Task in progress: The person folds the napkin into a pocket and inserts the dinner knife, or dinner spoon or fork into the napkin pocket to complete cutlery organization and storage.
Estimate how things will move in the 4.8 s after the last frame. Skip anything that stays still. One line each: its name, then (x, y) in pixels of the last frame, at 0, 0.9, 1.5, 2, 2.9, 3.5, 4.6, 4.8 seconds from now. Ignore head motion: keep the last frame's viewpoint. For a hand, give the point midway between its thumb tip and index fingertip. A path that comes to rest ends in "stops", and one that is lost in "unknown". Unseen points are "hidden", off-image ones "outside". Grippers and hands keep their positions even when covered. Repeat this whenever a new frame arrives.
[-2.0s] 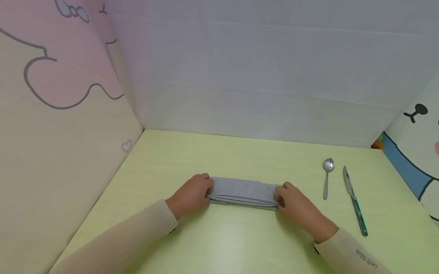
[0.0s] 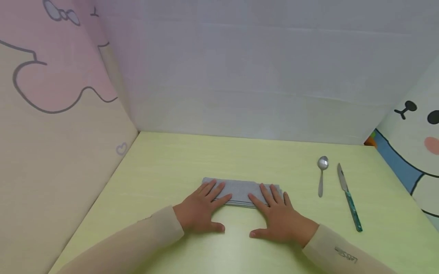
left hand: (227, 211) (235, 204) (222, 207) (216, 205) (205, 199) (201, 193) (209, 195) (206, 195)
right hand: (248, 213) (253, 209) (253, 210) (252, 205) (220, 199) (217, 191) (223, 182) (222, 183)

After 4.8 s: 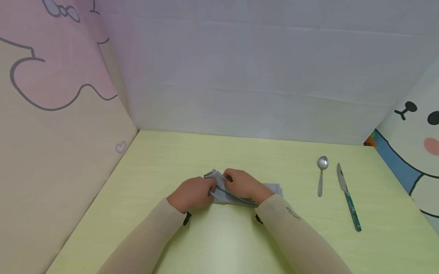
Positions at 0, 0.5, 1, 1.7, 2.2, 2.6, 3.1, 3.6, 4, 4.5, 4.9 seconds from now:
left hand: (206, 195) (204, 198) (205, 193) (204, 186) stops
right hand: (222, 182) (216, 189) (218, 196) (217, 200) (217, 198) (217, 203) (215, 202) (215, 205) (215, 207) (223, 211) (229, 216)

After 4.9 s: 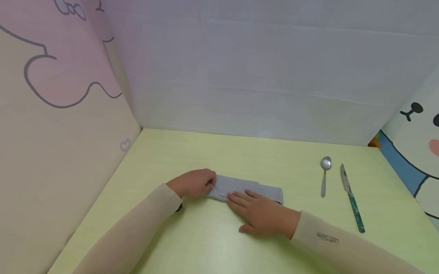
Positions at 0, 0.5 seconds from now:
right hand: (232, 215) (265, 204)

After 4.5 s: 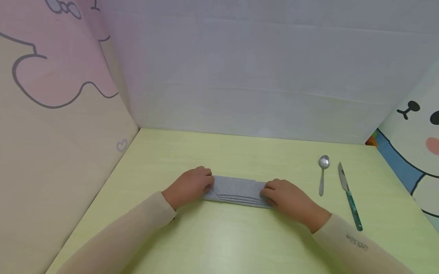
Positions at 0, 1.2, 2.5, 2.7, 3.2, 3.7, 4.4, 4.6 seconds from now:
left hand: (206, 188) (207, 195) (213, 176) (213, 178) (212, 190) (210, 190) (216, 193) (216, 194)
right hand: (265, 197) (267, 203) (269, 182) (270, 183) (261, 201) (262, 207) (254, 220) (254, 221)

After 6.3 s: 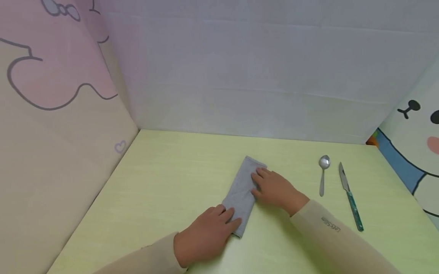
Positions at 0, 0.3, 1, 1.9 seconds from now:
left hand: (234, 227) (236, 232) (241, 235) (241, 233)

